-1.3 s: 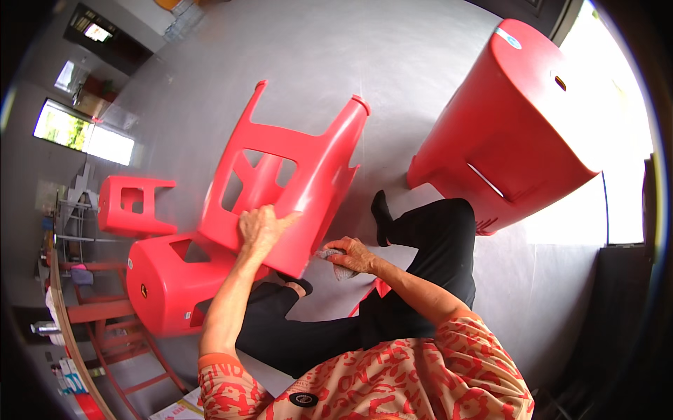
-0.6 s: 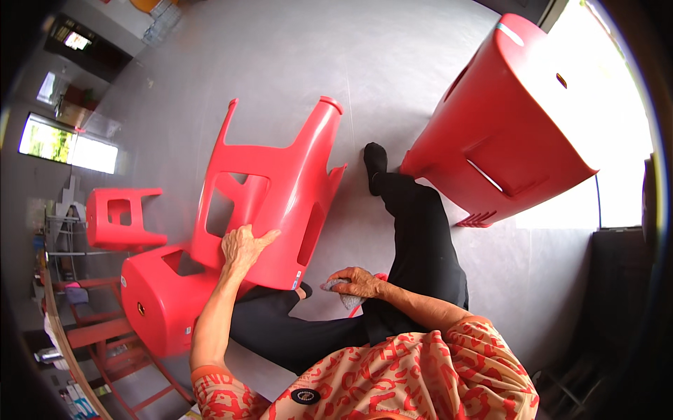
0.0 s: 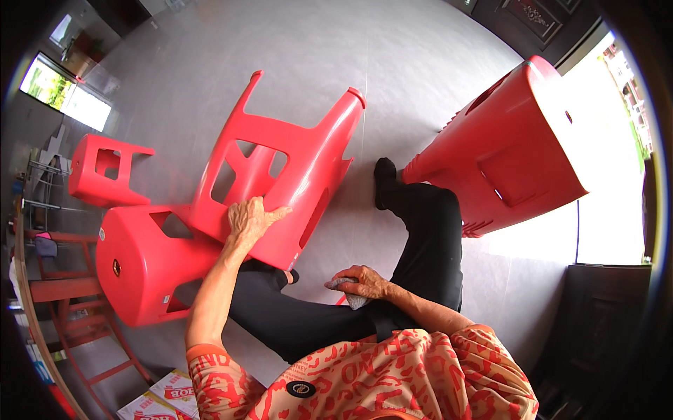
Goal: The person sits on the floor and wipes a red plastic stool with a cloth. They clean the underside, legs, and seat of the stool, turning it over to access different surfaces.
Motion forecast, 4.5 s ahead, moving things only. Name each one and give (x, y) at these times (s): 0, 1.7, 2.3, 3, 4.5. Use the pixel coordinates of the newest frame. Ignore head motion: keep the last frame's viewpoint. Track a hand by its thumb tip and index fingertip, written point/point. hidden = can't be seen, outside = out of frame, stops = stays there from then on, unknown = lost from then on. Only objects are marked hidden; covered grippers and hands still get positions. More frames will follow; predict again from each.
red plastic stool: (278, 178) (299, 177) (327, 195) (319, 201) (318, 203)
grey cloth: (347, 291) (344, 293) (324, 247) (315, 195) (324, 154)
left hand: (288, 211)/(256, 214) (290, 195)/(279, 208) (291, 228)/(305, 243) (330, 248)/(320, 261) (329, 252)/(320, 266)
right hand: (337, 287)/(333, 282) (337, 297)/(331, 290) (324, 277)/(309, 258) (316, 222)/(303, 207) (324, 166)/(324, 140)

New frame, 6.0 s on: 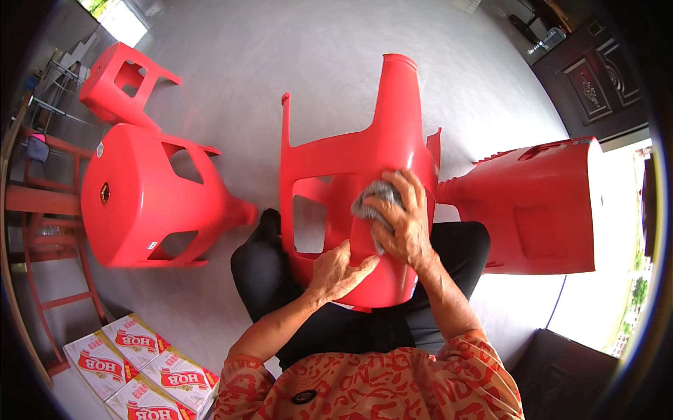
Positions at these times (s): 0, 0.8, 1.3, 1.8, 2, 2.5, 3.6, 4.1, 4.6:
grey cloth: (375, 206) (364, 235) (394, 158) (395, 229) (379, 257) (384, 199) (323, 142) (389, 181) (384, 168)
left hand: (376, 262)/(349, 260) (374, 276)/(362, 250) (373, 269)/(353, 254) (366, 262)/(329, 270) (365, 264)/(323, 270) (375, 263)/(333, 268) (386, 272)/(354, 272) stops
right hand: (378, 224)/(371, 201) (368, 262)/(357, 245) (393, 172)/(397, 147) (388, 247)/(397, 219) (377, 278)/(374, 253) (381, 218)/(379, 194) (316, 160)/(309, 144) (389, 201)/(380, 183) (379, 186)/(373, 170)

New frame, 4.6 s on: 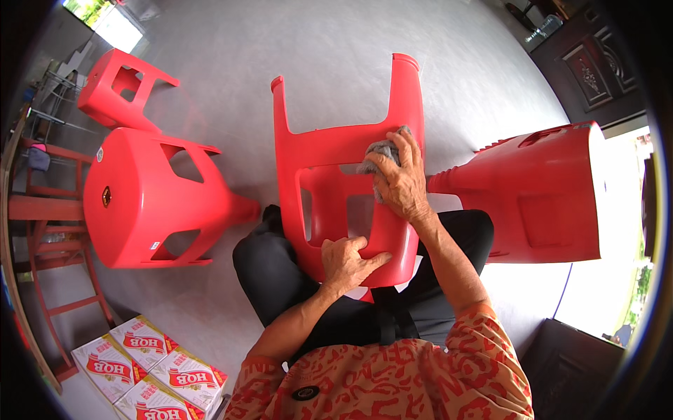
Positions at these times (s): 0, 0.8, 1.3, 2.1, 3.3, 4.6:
red plastic stool: (351, 181) (360, 183) (367, 177) (377, 190) (384, 189) (371, 182)
grey cloth: (382, 157) (411, 216) (436, 213) (449, 217) (444, 147) (371, 55)
left hand: (389, 259)/(356, 261) (372, 262)/(344, 265) (276, 212)/(291, 219) (300, 215)/(316, 219) (337, 228)/(336, 240) (365, 250)/(358, 246)
right hand: (377, 176)/(370, 160) (411, 210)/(413, 198) (437, 198)/(426, 195) (447, 234)/(448, 212) (438, 141)/(446, 137) (370, 70)/(365, 52)

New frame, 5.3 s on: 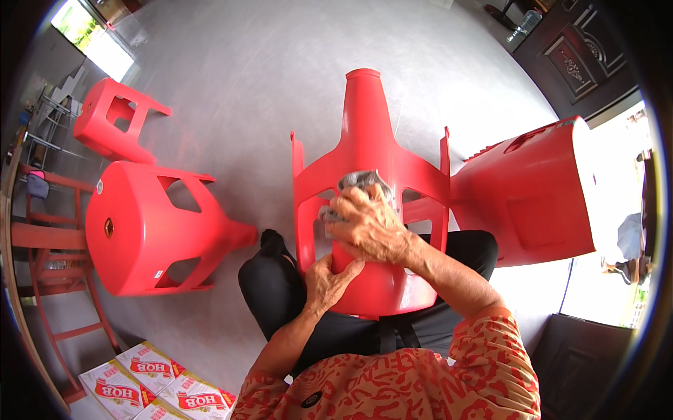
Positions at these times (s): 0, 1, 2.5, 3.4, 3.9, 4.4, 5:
red plastic stool: (371, 205) (363, 206) (364, 206) (367, 212) (364, 206) (356, 199) (355, 204)
grey cloth: (355, 193) (359, 201) (356, 165) (439, 232) (358, 185) (336, 258) (328, 195)
left hand: (363, 261)/(350, 261) (357, 262)/(346, 261) (328, 247)/(319, 270) (315, 224)/(329, 230) (317, 230)/(328, 238) (292, 226)/(346, 231) (292, 223)/(345, 223)
right hand: (342, 231)/(331, 219) (352, 234)/(335, 220) (361, 182)/(361, 157) (444, 235)/(436, 222) (363, 199)/(358, 176) (356, 275)/(340, 267) (336, 214)/(330, 205)

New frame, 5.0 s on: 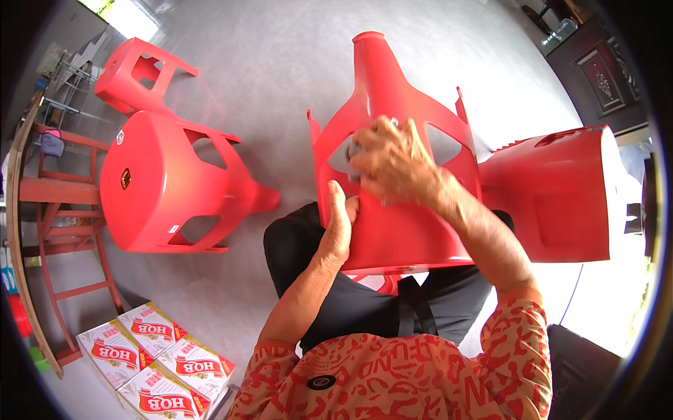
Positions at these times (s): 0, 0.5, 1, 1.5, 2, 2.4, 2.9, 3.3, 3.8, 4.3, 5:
red plastic stool: (391, 168) (410, 174) (411, 180) (410, 178) (408, 176) (410, 176) (410, 169) (403, 164) (390, 168) (381, 173) (383, 171)
grey cloth: (365, 155) (402, 218) (475, 214) (461, 208) (464, 162) (467, 221) (418, 155) (420, 167) (451, 182) (419, 102) (426, 130)
left hand: (326, 179)/(377, 188) (360, 188)/(371, 194) (359, 185)/(368, 187) (349, 186)/(360, 189) (351, 185)/(361, 195) (354, 188)/(366, 196) (358, 190)/(347, 216) (367, 195)/(355, 220) (390, 236)/(363, 246) (409, 247)/(378, 255) (410, 245)/(387, 245)
right hand: (372, 176)/(367, 166) (405, 248)/(403, 214) (471, 221)/(476, 204) (460, 220)/(461, 200) (462, 168)/(458, 160) (457, 235)/(461, 218) (418, 171)/(420, 144) (416, 173)/(418, 147) (446, 190)/(451, 168) (413, 145)/(408, 119) (417, 158)/(419, 143)

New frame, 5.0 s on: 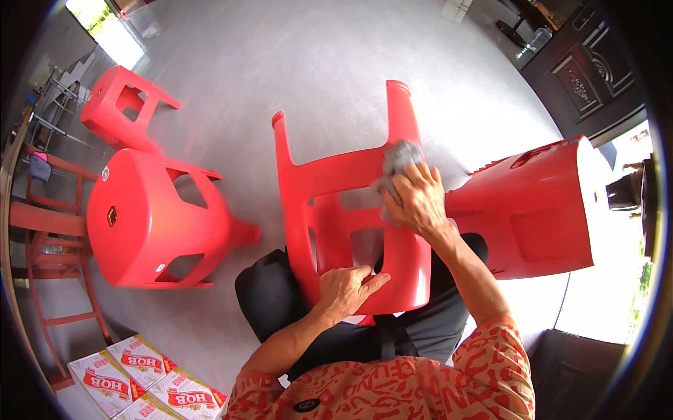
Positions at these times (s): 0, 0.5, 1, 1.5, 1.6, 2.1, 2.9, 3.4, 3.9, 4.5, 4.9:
red plastic stool: (357, 210) (362, 209) (367, 200) (367, 199) (362, 203) (355, 210) (355, 217) (350, 218) (356, 219) (362, 216) (367, 210)
grey cloth: (399, 168) (386, 156) (418, 148) (400, 151) (396, 151) (383, 148) (403, 115) (376, 172) (308, 186) (366, 164) (391, 158)
left hand: (388, 279)/(366, 281) (385, 284)/(354, 292) (381, 288)/(353, 295) (382, 286)/(355, 294) (382, 281)/(356, 290) (385, 285)/(357, 293) (389, 293)/(362, 301) (394, 288)/(366, 296) (391, 288)/(372, 291) (361, 256)/(344, 245) (305, 226)/(317, 234)
right hand: (390, 196)/(392, 181) (382, 160)/(392, 145) (420, 135)/(429, 117) (395, 152)/(400, 136) (388, 160)/(388, 143) (377, 155)/(374, 139) (403, 112)/(412, 108) (373, 172)/(378, 153) (309, 197)/(301, 181) (358, 162)/(364, 151) (385, 152)/(389, 147)

